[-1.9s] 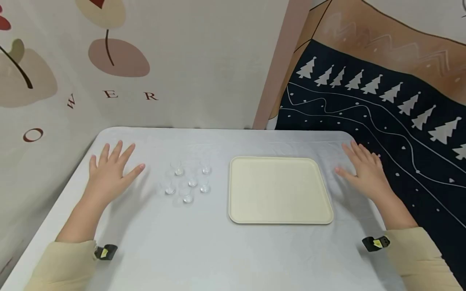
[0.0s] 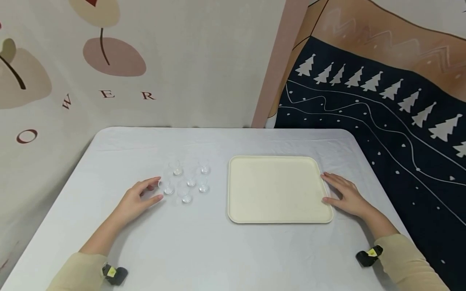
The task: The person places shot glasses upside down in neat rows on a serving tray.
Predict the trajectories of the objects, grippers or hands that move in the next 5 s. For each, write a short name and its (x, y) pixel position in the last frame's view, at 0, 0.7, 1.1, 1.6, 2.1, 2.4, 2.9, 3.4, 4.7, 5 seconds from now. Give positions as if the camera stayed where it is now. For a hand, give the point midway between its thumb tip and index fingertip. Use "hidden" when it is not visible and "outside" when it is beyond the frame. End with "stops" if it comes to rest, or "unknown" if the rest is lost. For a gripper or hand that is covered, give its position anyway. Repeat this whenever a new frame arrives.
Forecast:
clear shot glass: (167, 188) (166, 187) (165, 186) (161, 185) (162, 182) (171, 180) (188, 180) (217, 179) (254, 180) (267, 179)
left hand: (154, 188) (158, 188) (160, 191) (155, 190) (157, 188) (165, 186) (183, 187) (207, 184) (252, 180) (265, 179)

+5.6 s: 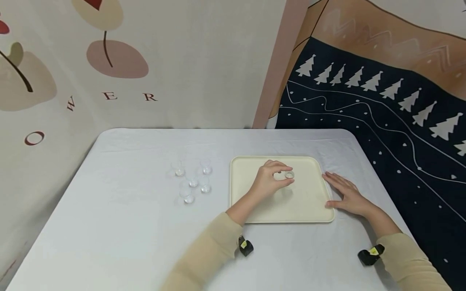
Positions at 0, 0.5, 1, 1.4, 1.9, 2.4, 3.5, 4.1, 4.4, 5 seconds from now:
clear shot glass: (288, 176) (305, 175) (313, 176) (315, 177) stops
left hand: (287, 175) (304, 173) (314, 174) (316, 174) (317, 174) (311, 169) (252, 184) (184, 190) (173, 193) (178, 198)

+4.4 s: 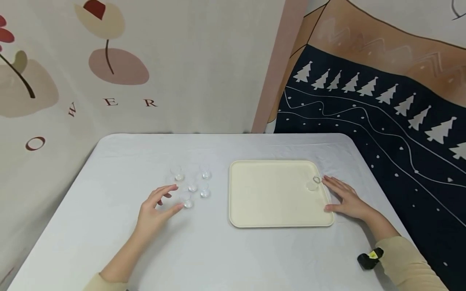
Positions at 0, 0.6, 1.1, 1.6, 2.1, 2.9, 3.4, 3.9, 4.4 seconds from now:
clear shot glass: (186, 201) (186, 201) (185, 201) (185, 200) (191, 198) (219, 188) (248, 184) (277, 180) (295, 179)
left hand: (173, 197) (178, 203) (180, 205) (178, 206) (182, 204) (212, 187) (245, 182) (275, 179) (293, 178)

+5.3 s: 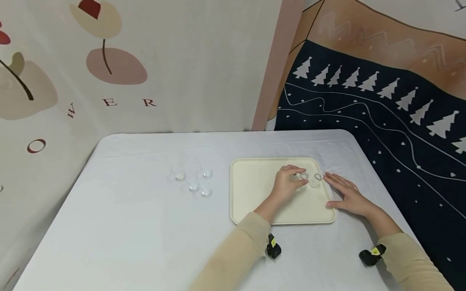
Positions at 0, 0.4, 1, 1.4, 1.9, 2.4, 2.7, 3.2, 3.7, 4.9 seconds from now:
left hand: (301, 176) (301, 176) (292, 171) (283, 175) (250, 182) (204, 177) (179, 171) (164, 167) (168, 169) (171, 177)

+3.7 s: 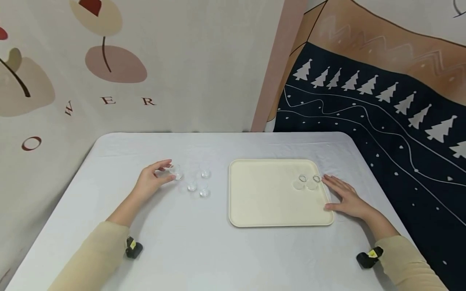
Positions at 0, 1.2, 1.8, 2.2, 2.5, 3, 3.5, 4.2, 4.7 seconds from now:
clear shot glass: (176, 172) (175, 172) (168, 168) (170, 169) (194, 173) (222, 174) (255, 177) (286, 179) (287, 180)
left hand: (166, 168) (170, 177) (162, 173) (167, 174) (184, 176) (213, 173) (252, 176) (284, 177) (285, 178)

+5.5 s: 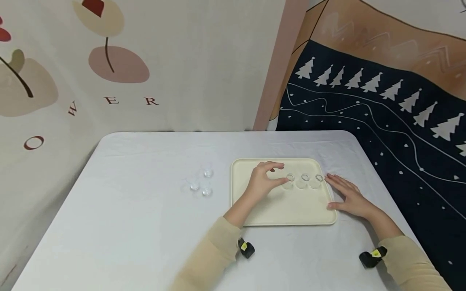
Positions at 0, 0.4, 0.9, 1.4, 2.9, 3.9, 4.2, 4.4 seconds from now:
left hand: (280, 173) (268, 169) (244, 173) (205, 178) (187, 187) (183, 185) (186, 185) (190, 185)

